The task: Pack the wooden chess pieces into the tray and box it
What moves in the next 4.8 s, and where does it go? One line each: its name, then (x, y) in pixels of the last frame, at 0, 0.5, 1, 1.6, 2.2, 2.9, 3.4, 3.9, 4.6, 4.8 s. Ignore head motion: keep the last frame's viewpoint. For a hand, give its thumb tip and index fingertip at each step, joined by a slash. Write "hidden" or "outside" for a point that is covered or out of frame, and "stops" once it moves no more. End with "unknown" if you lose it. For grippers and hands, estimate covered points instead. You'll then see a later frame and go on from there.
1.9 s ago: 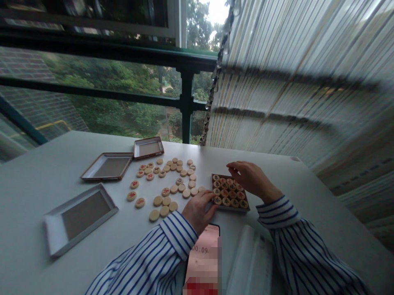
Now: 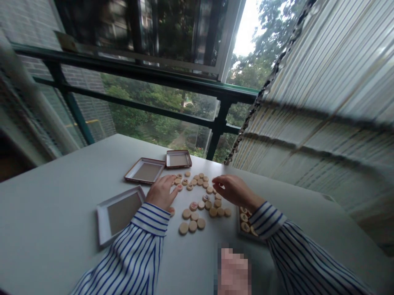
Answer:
round wooden chess piece: (185, 182) (185, 182) (185, 181) (186, 177) (185, 179) (194, 187) (202, 191) (214, 196) (234, 198) (238, 198)
left hand: (178, 186)/(177, 177) (179, 188)/(176, 177) (179, 186)/(177, 178) (176, 186)/(177, 177) (182, 181)/(183, 178) (193, 186)/(193, 182) (201, 191)/(199, 187) (215, 197)/(212, 192) (236, 198)/(232, 194) (241, 198)/(237, 194)
right hand: (215, 186)/(213, 186) (189, 182)/(189, 179) (184, 183)/(186, 181) (186, 179)/(185, 174) (187, 184)/(185, 176) (196, 194)/(193, 181) (210, 202)/(208, 189) (226, 204)/(222, 192) (246, 203)/(242, 194) (249, 201)/(244, 194)

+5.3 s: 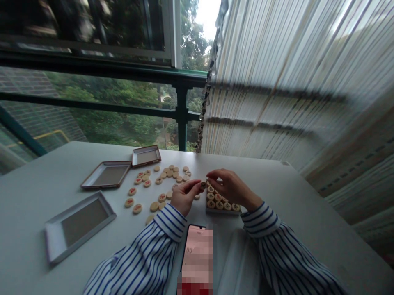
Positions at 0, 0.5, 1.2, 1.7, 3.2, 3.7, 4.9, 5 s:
round wooden chess piece: (203, 184) (204, 186) (205, 186) (204, 186) (204, 186) (203, 185) (217, 179) (217, 179)
left hand: (202, 184)/(202, 181) (204, 188)/(203, 186) (206, 192)/(204, 185) (204, 190)/(202, 185) (205, 190)/(203, 186) (204, 188)/(202, 185) (210, 204)/(212, 194) (211, 208)/(212, 195)
right hand: (210, 181)/(206, 179) (210, 187)/(205, 187) (208, 186)/(205, 185) (207, 187)/(204, 185) (208, 186)/(205, 186) (207, 190)/(203, 186) (219, 182)/(218, 179) (219, 182)/(218, 179)

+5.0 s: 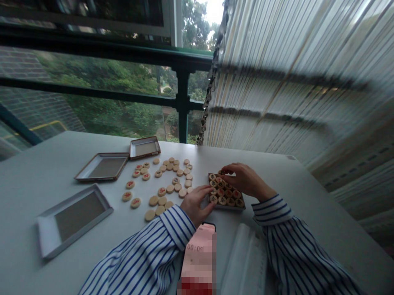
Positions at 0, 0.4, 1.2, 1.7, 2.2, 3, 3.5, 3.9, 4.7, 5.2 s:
left hand: (213, 203)/(215, 190) (213, 205)/(215, 190) (211, 204)/(214, 191) (212, 204)/(214, 192) (211, 204)/(215, 192) (211, 204)/(215, 192) (212, 204)/(214, 192) (212, 204)/(214, 192) (166, 168)/(167, 162) (165, 174)/(168, 166)
right hand: (222, 176)/(221, 173) (221, 178)/(222, 176) (221, 178)/(221, 178) (222, 179)/(220, 178) (223, 178)/(220, 177) (223, 179)/(220, 178) (222, 178)/(220, 178) (223, 178)/(220, 177) (209, 172)/(206, 170) (179, 173)/(181, 173)

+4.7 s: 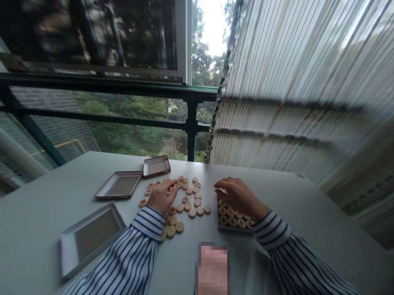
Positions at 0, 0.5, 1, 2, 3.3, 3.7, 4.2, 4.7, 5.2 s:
round wooden chess piece: (196, 190) hidden hidden hidden hidden (196, 190) (184, 186) stops
round wooden chess piece: (189, 191) (189, 191) (189, 191) (185, 184) hidden hidden hidden hidden hidden
left hand: (177, 186)/(178, 181) (176, 193)/(178, 185) (176, 185)/(181, 178) (182, 187)/(183, 181) (180, 197)/(180, 197) (180, 197)/(181, 194) (183, 194)/(185, 185) (185, 192)/(186, 185) (186, 193)/(186, 187)
right hand: (218, 191)/(215, 189) (189, 192)/(190, 191) (190, 192)/(191, 194) (184, 181)/(184, 182) (195, 190)/(197, 189) (195, 190)/(197, 188) (187, 185)/(187, 188) stops

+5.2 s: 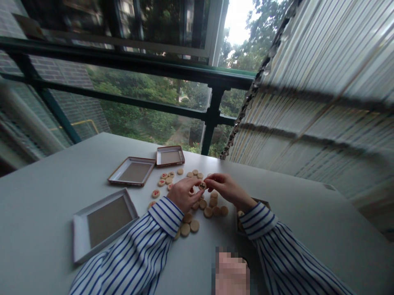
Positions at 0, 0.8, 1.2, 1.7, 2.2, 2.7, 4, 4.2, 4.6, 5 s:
round wooden chess piece: (202, 185) (203, 186) (213, 188) (235, 188) (251, 190) stops
left hand: (203, 190)/(203, 183) (202, 190)/(202, 184) (214, 193)/(214, 185) (235, 193)/(236, 184) (250, 195)/(250, 187) (255, 196)/(253, 191) (256, 192)/(252, 192) (255, 192)/(252, 193) (254, 190)/(250, 191) (253, 188)/(248, 189)
right hand: (205, 181)/(203, 185) (224, 177)/(219, 178) (244, 185)/(236, 183) (258, 191)/(250, 189) (259, 193)/(252, 191) (257, 195)/(252, 193) (258, 195)/(251, 191) (259, 194)/(251, 192) (259, 194)/(250, 189) (256, 198)/(250, 189)

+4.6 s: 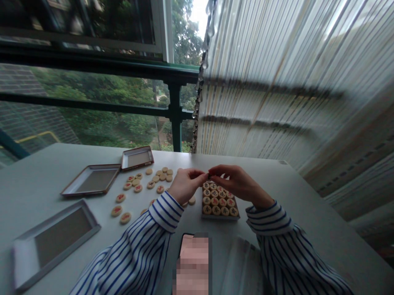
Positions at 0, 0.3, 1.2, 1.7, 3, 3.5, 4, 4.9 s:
round wooden chess piece: (209, 175) (210, 174) (220, 178) (221, 185) stops
left hand: (210, 175)/(208, 177) (209, 174)/(207, 176) (203, 189)/(203, 183) (204, 193)/(206, 189) (201, 194)/(205, 186) stops
right hand: (213, 178)/(207, 175) (211, 181)/(206, 175) (220, 183)/(218, 181) (225, 186)/(224, 186) (224, 188)/(223, 188) stops

